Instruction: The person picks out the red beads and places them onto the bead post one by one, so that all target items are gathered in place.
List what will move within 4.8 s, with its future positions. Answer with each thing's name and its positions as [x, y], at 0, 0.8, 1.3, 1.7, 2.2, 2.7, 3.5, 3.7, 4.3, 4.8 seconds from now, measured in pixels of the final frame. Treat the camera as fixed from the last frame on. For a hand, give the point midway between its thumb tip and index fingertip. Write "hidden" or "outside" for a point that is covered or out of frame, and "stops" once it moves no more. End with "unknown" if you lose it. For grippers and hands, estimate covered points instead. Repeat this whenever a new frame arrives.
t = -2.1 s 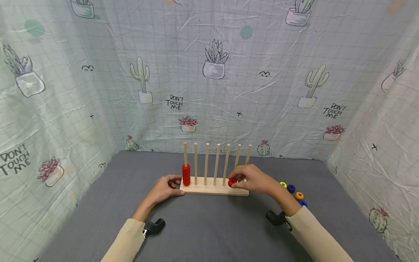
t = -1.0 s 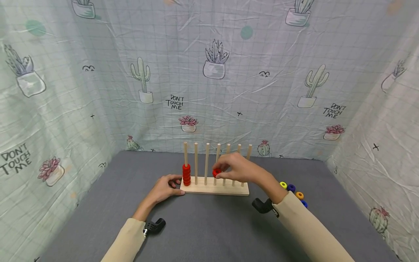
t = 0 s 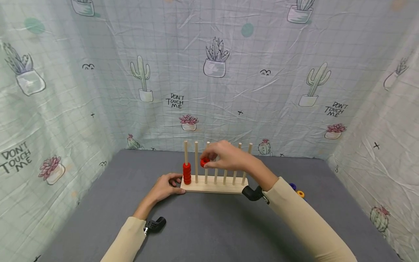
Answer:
red bead: [204, 162] [196, 154] [192, 146] [189, 141] stops
right hand: [201, 165] [191, 156] [187, 148] [185, 143] stops

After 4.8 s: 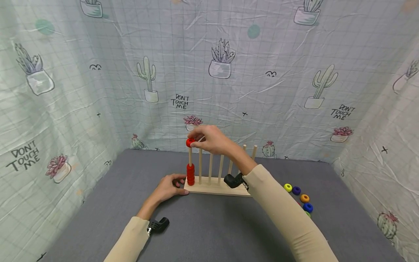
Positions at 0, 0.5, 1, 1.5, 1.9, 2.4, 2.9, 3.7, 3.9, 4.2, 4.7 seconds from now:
red bead: [191, 143] [190, 162] stops
right hand: [188, 143] [190, 142] [201, 141] [213, 149] [221, 160] [231, 173] [243, 184] [274, 193] [283, 193] [293, 195] [295, 204]

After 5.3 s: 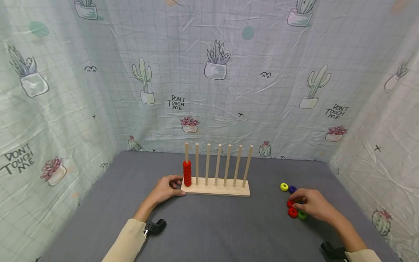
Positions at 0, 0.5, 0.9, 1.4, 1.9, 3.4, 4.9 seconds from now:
red bead: [291, 204] [290, 203] [290, 202] [286, 197] [278, 195] [257, 189] [239, 180]
right hand: [290, 206] [289, 205] [288, 204] [282, 200] [275, 196] [254, 190] [237, 182]

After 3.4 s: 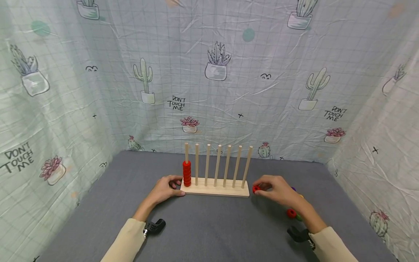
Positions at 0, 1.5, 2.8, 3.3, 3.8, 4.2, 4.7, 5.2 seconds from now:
red bead: [256, 189] [239, 181] [223, 174] [219, 169] [211, 163] [206, 158] [201, 153] [197, 149]
right hand: [253, 191] [236, 183] [220, 175] [216, 171] [208, 165] [203, 161] [198, 155] [194, 151]

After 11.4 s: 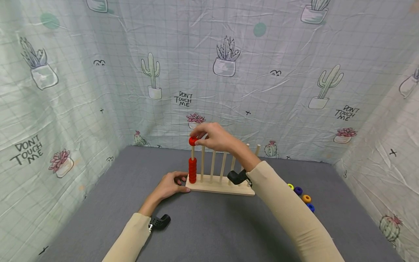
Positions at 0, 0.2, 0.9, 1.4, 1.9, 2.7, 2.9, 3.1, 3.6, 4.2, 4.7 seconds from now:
red bead: [193, 141] [193, 141] [192, 156] stops
right hand: [191, 141] [192, 140] [192, 139] [203, 140] [213, 153] [228, 177] [230, 181] [233, 185] [248, 191] [270, 199] [287, 205]

